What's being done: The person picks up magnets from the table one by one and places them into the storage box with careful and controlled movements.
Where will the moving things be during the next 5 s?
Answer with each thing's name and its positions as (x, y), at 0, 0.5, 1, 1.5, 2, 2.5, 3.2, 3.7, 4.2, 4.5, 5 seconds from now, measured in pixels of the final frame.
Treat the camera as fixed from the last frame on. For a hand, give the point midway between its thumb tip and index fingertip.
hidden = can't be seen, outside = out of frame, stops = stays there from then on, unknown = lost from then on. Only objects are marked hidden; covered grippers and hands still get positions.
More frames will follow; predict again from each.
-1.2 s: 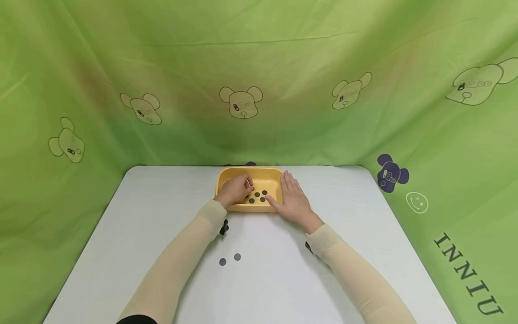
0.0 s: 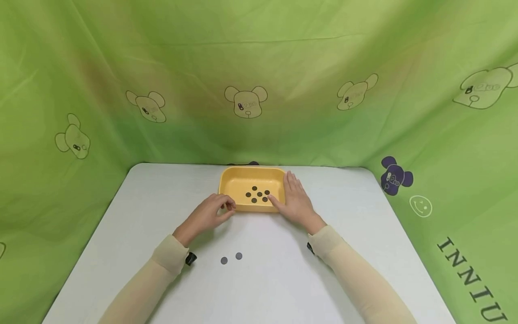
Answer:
small dark round magnet: (223, 260) (223, 260) (223, 260) (223, 260) (224, 260) (224, 260) (226, 256) (230, 236) (236, 217) (238, 208) (241, 193)
left hand: (248, 212) (244, 231) (240, 251) (238, 258) (237, 260) (236, 259) (238, 254) (244, 235) (249, 216) (251, 207) (254, 193)

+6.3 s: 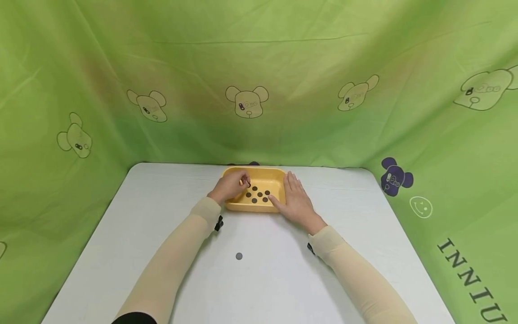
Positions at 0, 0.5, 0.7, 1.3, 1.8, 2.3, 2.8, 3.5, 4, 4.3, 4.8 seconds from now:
left hand: (262, 185) (262, 186) (262, 187) (261, 187) (261, 187) (264, 186) (260, 193) (253, 208) (254, 228) (255, 237) (255, 251)

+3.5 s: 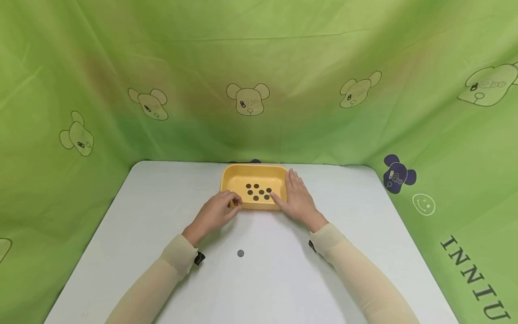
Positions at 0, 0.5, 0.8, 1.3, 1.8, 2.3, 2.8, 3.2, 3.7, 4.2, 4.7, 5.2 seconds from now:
small dark round magnet: (240, 253) (240, 253) (240, 253) (240, 253) (240, 253) (240, 253) (241, 254) (241, 255) (242, 248) (244, 227) (243, 204) (245, 195)
left hand: (254, 206) (255, 226) (257, 236) (257, 249) (255, 253) (254, 254) (254, 255) (254, 255) (255, 246) (257, 227) (255, 204) (259, 195)

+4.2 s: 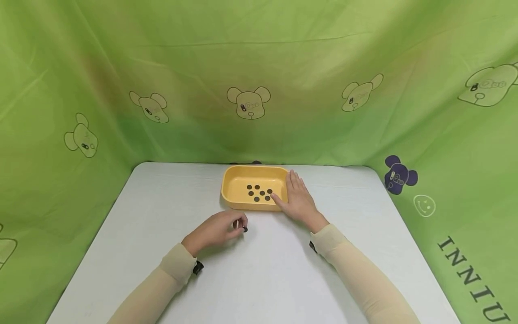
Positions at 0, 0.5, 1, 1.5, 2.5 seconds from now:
small dark round magnet: (245, 229) (244, 206) (246, 197) (249, 195) (247, 198)
left hand: (257, 229) (256, 206) (259, 197) stops

